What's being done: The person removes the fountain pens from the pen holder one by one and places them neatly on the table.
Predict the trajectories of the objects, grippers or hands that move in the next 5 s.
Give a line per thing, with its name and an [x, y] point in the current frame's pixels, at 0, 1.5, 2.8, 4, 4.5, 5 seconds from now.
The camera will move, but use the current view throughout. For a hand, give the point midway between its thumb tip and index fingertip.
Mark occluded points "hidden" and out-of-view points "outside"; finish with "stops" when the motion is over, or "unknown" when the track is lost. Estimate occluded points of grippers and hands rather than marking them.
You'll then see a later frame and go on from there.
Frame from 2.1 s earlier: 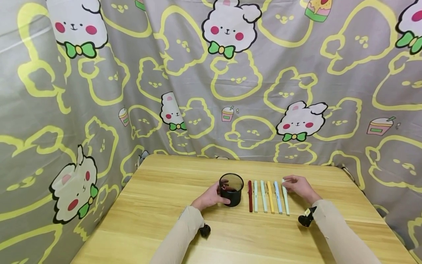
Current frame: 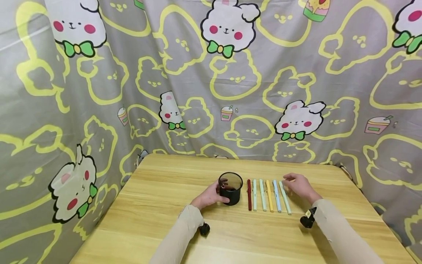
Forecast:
dark red fountain pen: [227, 188] [227, 188] [228, 189] [237, 184] [239, 177] [244, 173]
right hand: [284, 181] [231, 187] [226, 191] [238, 176] [246, 166] [254, 158]

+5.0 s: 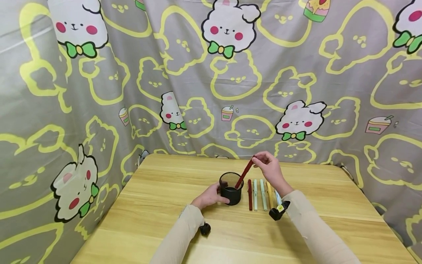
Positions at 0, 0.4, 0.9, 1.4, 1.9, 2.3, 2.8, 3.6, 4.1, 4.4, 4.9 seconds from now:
dark red fountain pen: [245, 173] [249, 170] [261, 165] [277, 173] [289, 182] [295, 192] [299, 202] [296, 200] stops
right hand: [255, 158] [260, 156] [275, 152] [291, 158] [297, 166] [298, 175] [299, 184] [294, 183] [290, 184] stops

